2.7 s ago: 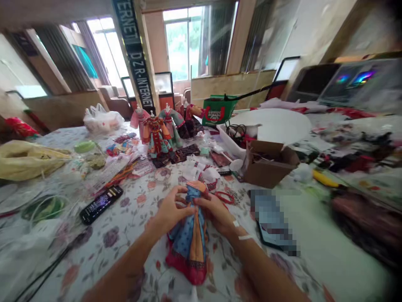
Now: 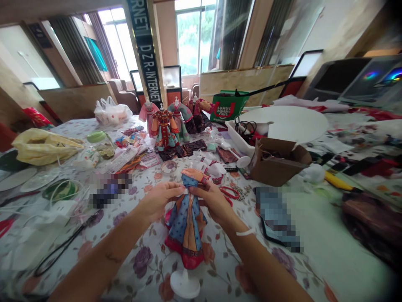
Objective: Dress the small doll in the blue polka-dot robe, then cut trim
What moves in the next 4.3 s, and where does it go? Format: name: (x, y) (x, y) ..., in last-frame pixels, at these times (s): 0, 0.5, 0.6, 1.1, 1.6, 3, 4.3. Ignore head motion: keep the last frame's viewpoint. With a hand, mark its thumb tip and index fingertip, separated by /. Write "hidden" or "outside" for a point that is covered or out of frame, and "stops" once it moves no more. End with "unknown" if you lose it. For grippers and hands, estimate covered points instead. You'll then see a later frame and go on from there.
small doll in blue polka-dot robe on white stand: (188, 220) (188, 220) (188, 220) (188, 220) (188, 221) (186, 225) (187, 190)
left hand: (191, 188)/(189, 192) (192, 190)/(189, 195) (191, 191)/(189, 195) (191, 193)/(188, 195) (190, 195)/(188, 194) (189, 198)/(189, 196) (188, 170)/(190, 169)
right hand: (189, 188)/(187, 179) (188, 187)/(188, 175) (189, 187)/(187, 176) (189, 187)/(188, 176) (189, 188)/(188, 176) (185, 190)/(183, 177) (186, 162)/(184, 150)

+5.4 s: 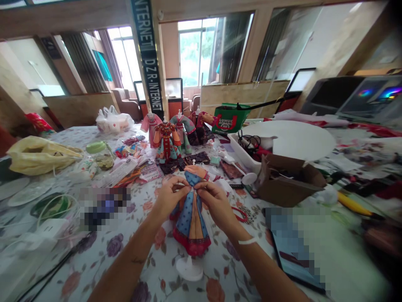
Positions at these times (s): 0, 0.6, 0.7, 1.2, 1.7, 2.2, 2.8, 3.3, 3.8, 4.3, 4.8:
left hand: (191, 187)/(189, 186) (191, 190)/(194, 185) (191, 190)/(193, 188) (190, 191)/(194, 190) (191, 190)/(195, 193) (193, 192)/(195, 195) (192, 193)/(197, 191) (192, 193)/(197, 191) (192, 192)/(196, 191) (192, 192)/(197, 192) (190, 189)/(195, 189)

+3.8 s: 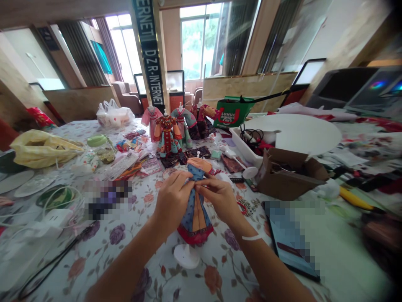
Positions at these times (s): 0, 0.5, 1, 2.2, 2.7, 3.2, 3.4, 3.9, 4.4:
small doll in blue polka-dot robe on white stand: (196, 204) (197, 205) (195, 205) (200, 204) (203, 210) (206, 216) (201, 203) (198, 204) (196, 202)
left hand: (192, 184)/(196, 183) (192, 184)/(197, 184) (190, 182)/(195, 181) (217, 159)/(216, 162) (287, 161)/(288, 164) (287, 140)/(293, 131) (206, 147)/(203, 139) (196, 185)/(197, 178) (197, 190)/(195, 182)
right hand: (195, 187)/(193, 184) (196, 186)/(194, 184) (196, 185)/(196, 185) (200, 185)/(201, 186) unknown

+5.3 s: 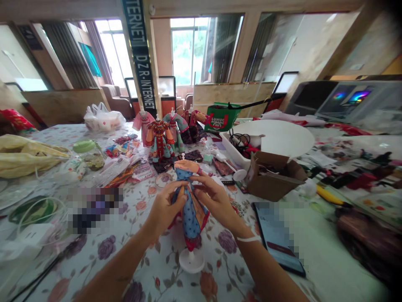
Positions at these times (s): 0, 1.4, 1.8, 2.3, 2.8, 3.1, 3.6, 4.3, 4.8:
small doll in blue polka-dot robe on white stand: (190, 206) (182, 201) (180, 200) (179, 198) (177, 197) (176, 198) (176, 197) (173, 196) (171, 196)
left hand: (185, 195)/(188, 184) (181, 194)/(184, 179) (179, 194)/(183, 179) (178, 194)/(180, 180) (178, 193)/(181, 180) (177, 193)/(181, 181) (178, 194)/(181, 181) (175, 193)/(179, 183) (173, 196)/(179, 180)
right hand: (196, 189)/(189, 179) (186, 187)/(185, 188) (186, 189)/(185, 189) (184, 189)/(184, 188) (183, 190)/(179, 191) (183, 190)/(177, 190) (183, 189)/(177, 188) (179, 191)/(173, 190) (176, 192)/(167, 193)

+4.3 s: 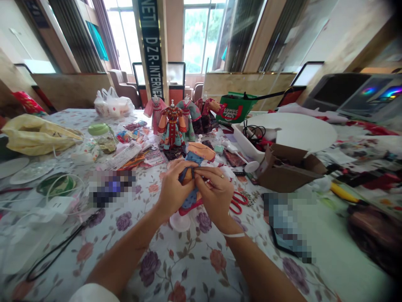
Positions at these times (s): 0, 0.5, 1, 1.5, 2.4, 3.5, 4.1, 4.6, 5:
small doll in blue polka-dot robe on white stand: (192, 180) (191, 179) (188, 178) (186, 175) (181, 176) (177, 176) (177, 176) (185, 177) (183, 180)
left hand: (193, 177)/(198, 167) (190, 179)/(198, 165) (192, 177)/(198, 160) (189, 175)/(194, 157) (184, 167)/(181, 162) (177, 160)/(161, 156) (178, 160)/(160, 156) (185, 164)/(169, 155) (185, 164)/(170, 156)
right hand: (198, 174)/(193, 173) (197, 175)/(187, 175) (200, 182)/(188, 175) (193, 186)/(186, 184) (188, 190)/(184, 189) (187, 180)/(186, 186) (182, 185)/(181, 190) (189, 171)/(195, 174) (185, 176)/(191, 166)

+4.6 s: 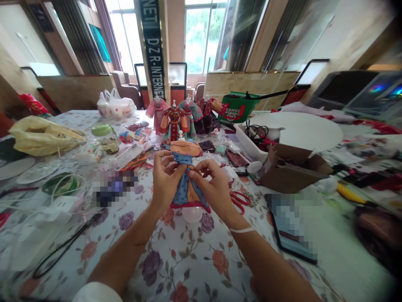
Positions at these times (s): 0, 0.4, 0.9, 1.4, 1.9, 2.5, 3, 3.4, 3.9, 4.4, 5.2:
small doll in blue polka-dot robe on white stand: (187, 177) (185, 181) (192, 180) (197, 183) (197, 180) (195, 177) (199, 184) (197, 177) (201, 180) (209, 178) (212, 181)
left hand: (187, 164)/(171, 155) (187, 165)/(172, 157) (196, 170)/(180, 153) (199, 174)/(187, 154) (196, 169)/(187, 151) (198, 168)/(195, 165) (201, 170)/(198, 169) (193, 178)/(196, 171) (213, 169)/(205, 132) (216, 158)/(212, 143) (222, 162)/(222, 145)
right hand: (191, 171)/(197, 174) (187, 176)/(193, 166) (192, 178)/(195, 167) (196, 179)/(197, 170) (195, 175)/(197, 166) (196, 175)/(198, 167) (200, 177)/(200, 169) (199, 175)/(203, 168) (202, 183)/(208, 175) (223, 167)/(219, 163) (236, 154)/(232, 157)

